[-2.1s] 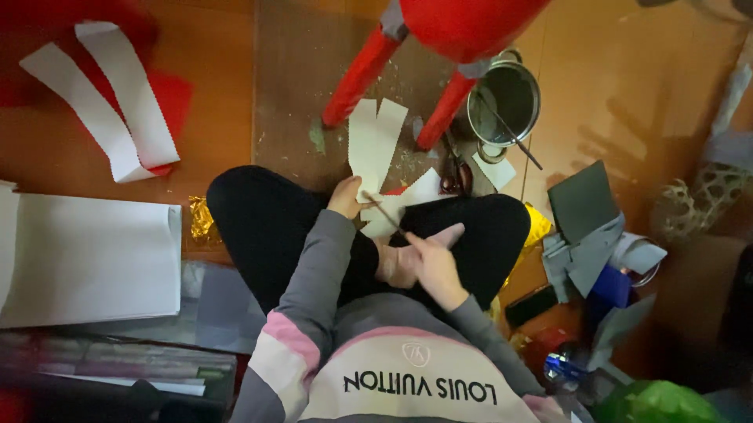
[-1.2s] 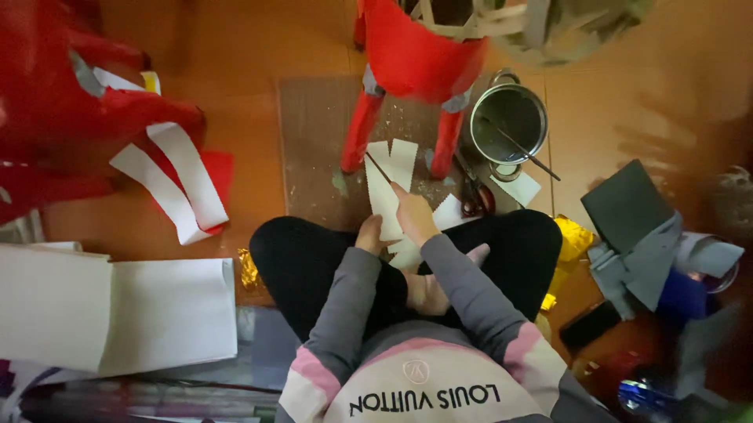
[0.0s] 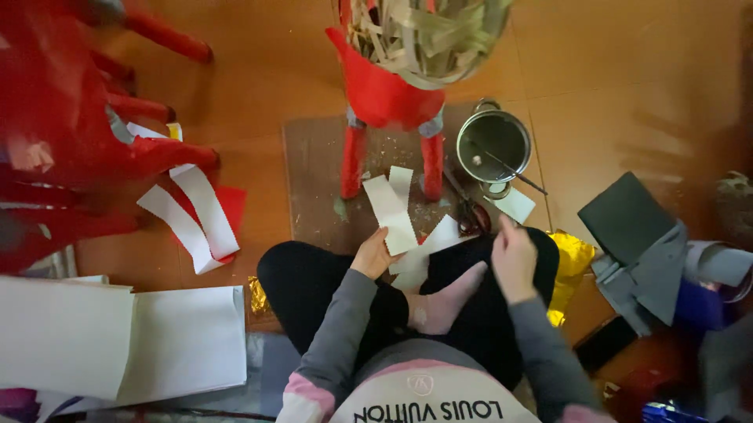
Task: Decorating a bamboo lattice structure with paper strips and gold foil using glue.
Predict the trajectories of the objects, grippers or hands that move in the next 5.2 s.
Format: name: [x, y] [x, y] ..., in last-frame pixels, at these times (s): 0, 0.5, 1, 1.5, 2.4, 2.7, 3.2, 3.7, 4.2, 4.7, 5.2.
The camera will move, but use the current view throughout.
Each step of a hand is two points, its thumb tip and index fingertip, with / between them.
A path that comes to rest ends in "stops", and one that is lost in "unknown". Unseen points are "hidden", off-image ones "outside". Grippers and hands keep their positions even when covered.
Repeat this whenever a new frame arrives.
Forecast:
thin glue brush: [488, 188] [497, 177] [497, 177] [497, 177] [497, 177] [497, 177] [497, 177] [497, 177] [502, 167] [474, 175] [377, 201]
red and white paper strip: [389, 215] [399, 219] [408, 109] [385, 89] [371, 87] [365, 81] hidden hidden hidden hidden hidden
red and white paper strip: [400, 183] [400, 183] [400, 183] [400, 183] [400, 183] [400, 183] [390, 209] [388, 208] [386, 215] [386, 218] [380, 218]
left hand: [385, 225]/[390, 223] [386, 206]/[395, 206] [344, 131]/[336, 126] [348, 32]/[362, 20] [352, 49]/[358, 13] [312, 92]/[302, 41] [358, 244]/[359, 238] [385, 234]/[383, 230] [394, 237]/[383, 231] [388, 242]/[382, 233] [388, 243]/[384, 233]
right hand: [497, 233]/[496, 216] [418, 207]/[414, 199] [503, 84]/[507, 85] [469, 41]/[468, 25] [505, 3]/outside [507, 63]/[519, 43] [393, 244]/[391, 237] [418, 243]/[417, 229] [504, 197]/[500, 185] [481, 219]/[480, 204] [416, 231]/[406, 218]

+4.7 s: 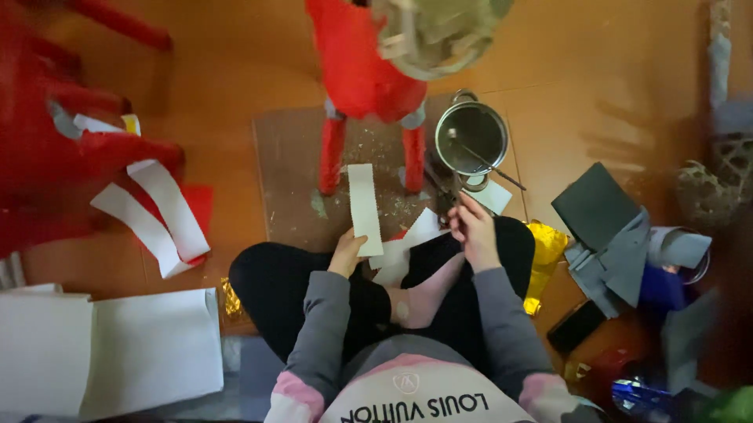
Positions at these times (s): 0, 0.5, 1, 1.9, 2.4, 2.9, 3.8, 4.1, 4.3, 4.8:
thin glue brush: [454, 165] [357, 193] [374, 251] [364, 188] [363, 182] [463, 163] [474, 167] stops
red and white paper strip: [365, 210] [360, 211] [364, 200] [362, 210] [364, 210] [362, 200] [382, 215] [388, 126] [388, 21] [367, 17]
left hand: [368, 235]/[361, 226] [368, 235]/[364, 226] [362, 225]/[361, 228] [362, 229]/[355, 233] [366, 228]/[359, 230] [360, 238]/[371, 223] [372, 190]/[370, 189] [312, 111]/[304, 105] [295, 28]/[292, 23] outside
right hand: [460, 209]/[459, 193] [396, 223]/[386, 210] [413, 283]/[401, 270] [386, 224]/[381, 201] [388, 216]/[379, 194] [473, 203]/[472, 192] [393, 205]/[394, 199] [450, 140]/[457, 123] [469, 9]/outside outside

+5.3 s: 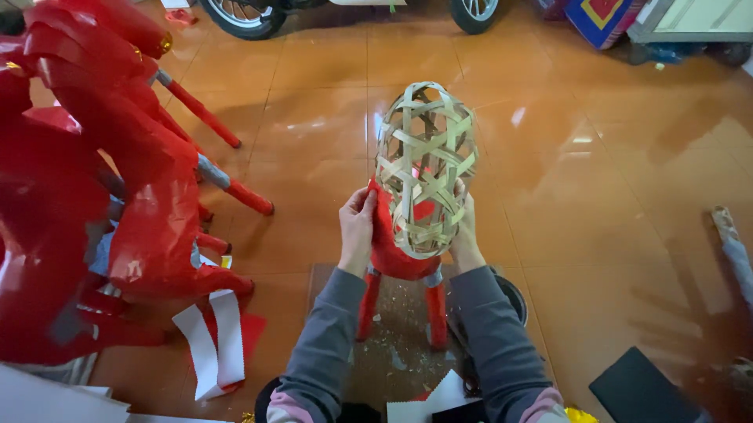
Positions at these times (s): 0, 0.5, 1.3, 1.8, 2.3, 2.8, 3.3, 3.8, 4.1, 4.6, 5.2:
red paper horse with bamboo lattice head: [412, 215] [412, 215] [412, 215] [412, 215] [412, 215] [412, 215] [412, 215] [401, 217] [406, 238] stops
left hand: [374, 190]/[377, 190] [380, 190]/[383, 184] [376, 185]/[384, 202] [371, 174]/[370, 185] [389, 199]/[374, 174] [367, 212]/[375, 191] [381, 271]/[367, 245] [378, 284]/[367, 255] [372, 315]/[358, 277] [392, 406]/[396, 391] [393, 415]/[397, 395]
right hand: [457, 181]/[448, 185] [459, 173]/[447, 176] [448, 188]/[438, 189] [454, 170]/[444, 164] [464, 198]/[449, 185] [445, 226]/[434, 214] [428, 275]/[446, 243] [427, 281]/[436, 255] [429, 315]/[454, 284] [433, 389]/[428, 381] [410, 403]/[409, 396]

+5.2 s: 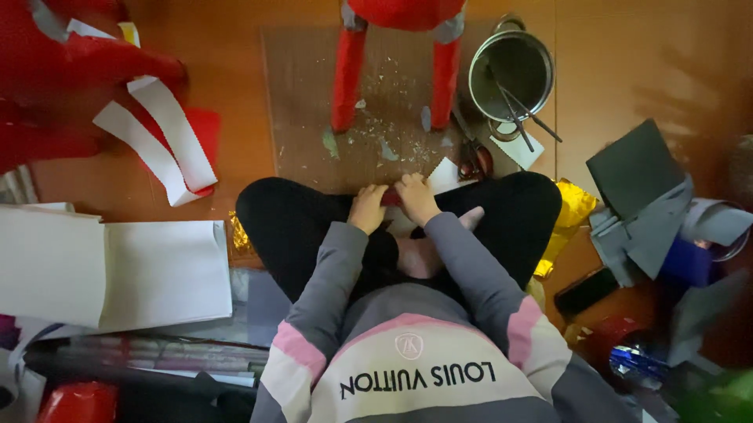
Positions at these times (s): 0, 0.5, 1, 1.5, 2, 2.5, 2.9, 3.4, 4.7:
thin glue brush: [514, 118] [514, 118] [511, 88] [474, 108] [430, 176] [378, 133] [399, 207] [398, 133] [495, 104]
red and white paper strip: [392, 199] [382, 174] [374, 146] [369, 128] [371, 133] [372, 144] [374, 133] [376, 130] [364, 149]
left hand: [383, 206]/[385, 187] [347, 174]/[349, 171] [354, 169]/[350, 162] [372, 172]/[364, 169] [380, 170]/[369, 170] [378, 179]/[376, 175] [376, 169]/[373, 170] [382, 180]/[376, 163] [366, 172]/[375, 166]
right hand: [400, 194]/[399, 188] [419, 176]/[417, 170] [521, 118]/[520, 103] [476, 152]/[470, 139] [437, 185]/[431, 178] [410, 186]/[401, 164] [425, 243]/[417, 226] [422, 184]/[413, 162] [497, 156]/[498, 140]

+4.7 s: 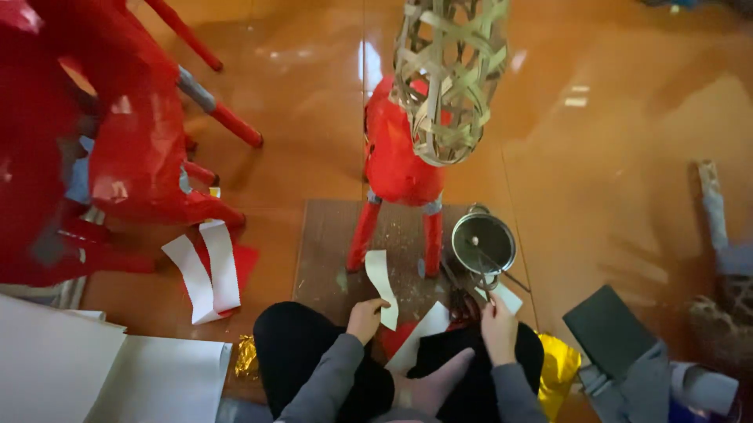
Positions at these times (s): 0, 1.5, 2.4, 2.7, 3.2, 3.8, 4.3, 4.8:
red and white paper strip: [381, 288] [421, 107] [427, 111] [428, 109] [422, 107] hidden hidden hidden
red and white paper strip: [419, 336] [419, 336] [419, 336] [419, 336] [419, 336] [419, 336] [430, 311] [409, 309]
left hand: [380, 312]/[388, 307] [398, 102]/[385, 72] [395, 75]/[391, 56] [401, 70]/[403, 63] [393, 97]/[404, 85] [337, 272]/[341, 268] [302, 278]/[305, 271] [394, 315]/[396, 314]
right hand: [488, 304]/[488, 292] [489, 78]/[477, 76] [493, 93]/[476, 85] [494, 93]/[478, 85] [463, 118]/[442, 113] [427, 303]/[425, 296] [416, 328]/[409, 322] [439, 290]/[429, 288]

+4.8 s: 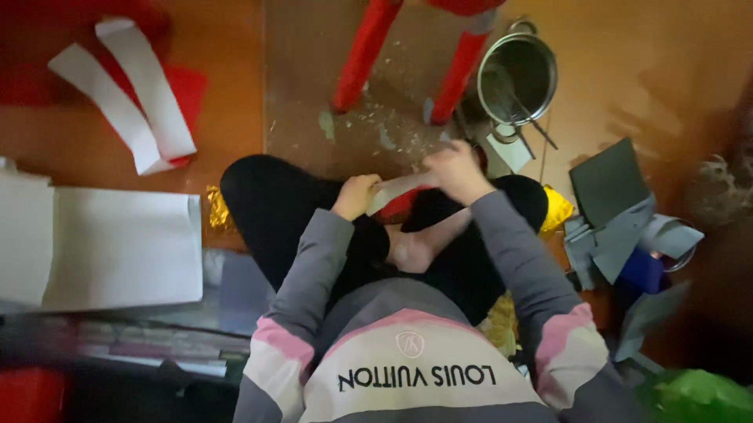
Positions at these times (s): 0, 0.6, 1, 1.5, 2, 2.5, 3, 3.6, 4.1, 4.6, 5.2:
red paper horse with bamboo lattice head: [429, 14] [429, 14] [429, 14] [429, 14] [429, 14] [429, 14] [429, 14] [429, 14] [429, 14] [429, 14] outside
thin glue brush: [515, 126] [485, 131] [478, 131] [401, 135] [403, 211] [421, 201] [402, 114] [489, 136] [520, 128] hidden hidden
red and white paper strip: [400, 188] [383, 149] [379, 146] [386, 153] [382, 145] [381, 145] [380, 141] [382, 137] [402, 131] outside outside
left hand: [379, 188]/[381, 186] [366, 175]/[366, 174] [366, 170]/[367, 166] [381, 180]/[377, 173] [375, 173]/[373, 173] [380, 179]/[374, 174] [382, 161]/[369, 162] [379, 172]/[387, 160] [387, 152]/[398, 129] [460, 37]/[460, 38] unknown
right hand: [439, 168]/[428, 165] [484, 168]/[490, 153] [474, 170]/[461, 166] [425, 181]/[420, 163] [429, 247]/[420, 230] [436, 236]/[430, 223] [414, 165]/[408, 139] [486, 174]/[494, 157] [446, 124]/[436, 149] outside outside

